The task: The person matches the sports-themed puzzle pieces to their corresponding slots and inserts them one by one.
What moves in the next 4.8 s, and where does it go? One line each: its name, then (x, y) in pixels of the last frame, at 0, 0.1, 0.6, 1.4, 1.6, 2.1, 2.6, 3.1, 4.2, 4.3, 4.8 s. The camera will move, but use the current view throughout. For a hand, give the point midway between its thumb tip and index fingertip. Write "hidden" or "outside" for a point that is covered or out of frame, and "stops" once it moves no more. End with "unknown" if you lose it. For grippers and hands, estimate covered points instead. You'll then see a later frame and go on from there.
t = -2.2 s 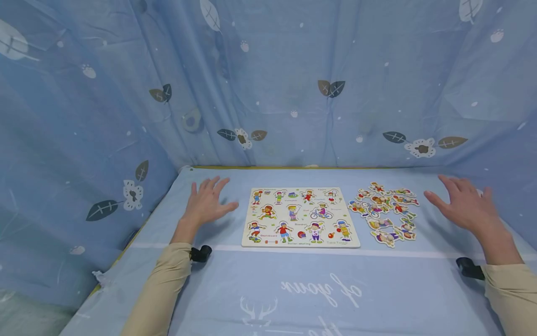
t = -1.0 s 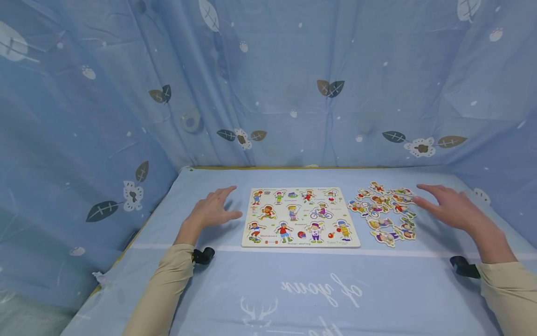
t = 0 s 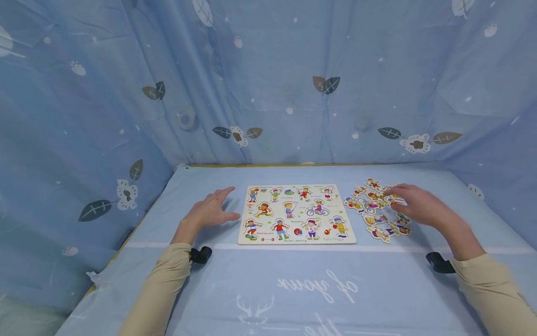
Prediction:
left hand: (234, 202) (235, 203) (242, 213) stops
right hand: (385, 204) (382, 206) (373, 217) (374, 222) (373, 222) (374, 222) (373, 221) stops

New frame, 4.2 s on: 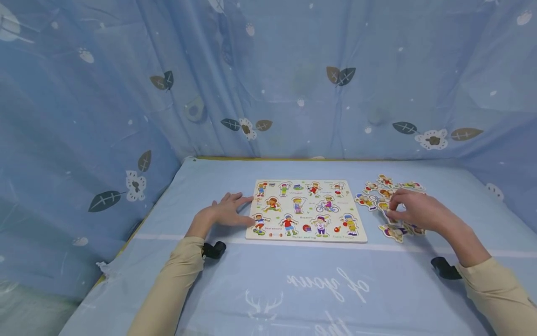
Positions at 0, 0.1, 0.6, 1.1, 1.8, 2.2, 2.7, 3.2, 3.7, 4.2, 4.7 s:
jump-rope child puzzle piece: (390, 214) (390, 215) (385, 213) (383, 213) (370, 201) (349, 196) (325, 195) (311, 199) (304, 201) (300, 201) (297, 203)
right hand: (387, 217) (386, 216) (383, 218) (381, 217) (368, 205) (348, 200) (324, 199) (311, 201) (303, 202) (299, 203) (296, 204)

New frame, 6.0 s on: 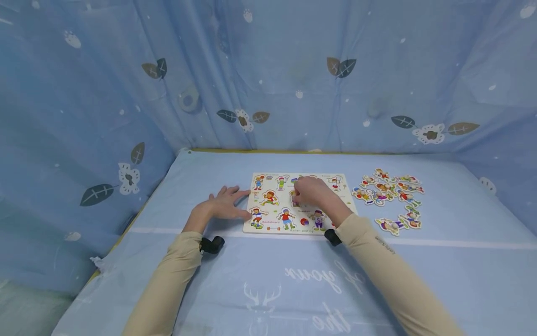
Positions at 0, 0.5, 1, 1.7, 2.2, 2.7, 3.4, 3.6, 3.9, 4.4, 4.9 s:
right hand: (294, 200) (294, 203) (297, 200) (323, 194) (348, 190) (359, 187) (361, 192) (359, 191) (362, 192) stops

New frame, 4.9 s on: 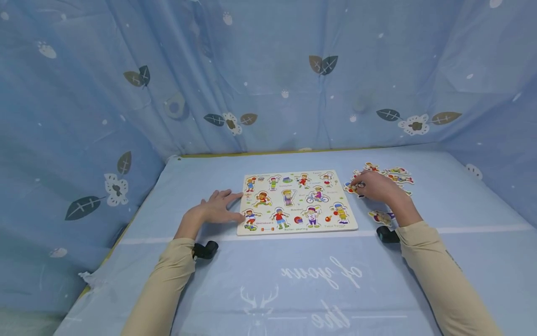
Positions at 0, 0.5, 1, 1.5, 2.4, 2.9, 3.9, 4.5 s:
basketball player puzzle piece: (354, 189) (354, 189) (354, 189) (354, 190) (353, 190) (354, 191) (345, 196) (341, 208)
right hand: (352, 190) (352, 190) (352, 190) (353, 189) (352, 190) (353, 191) (346, 194) (343, 204)

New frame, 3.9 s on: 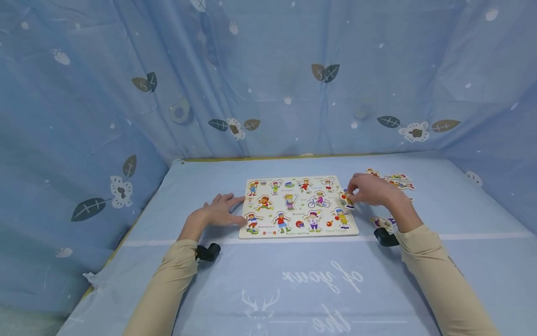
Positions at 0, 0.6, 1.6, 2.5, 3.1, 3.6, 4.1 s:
basketball player puzzle piece: (347, 201) (342, 212) (343, 219) stops
right hand: (347, 198) (344, 209) (342, 218) (342, 219) (353, 193) (368, 183) (373, 190)

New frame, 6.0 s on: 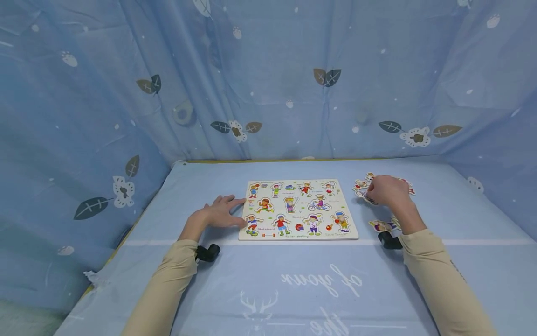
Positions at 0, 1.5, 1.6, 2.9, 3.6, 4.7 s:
cyclist puzzle piece: (368, 196) (322, 202) stops
right hand: (369, 197) (323, 198) (323, 200) (321, 203) (320, 204) (347, 181)

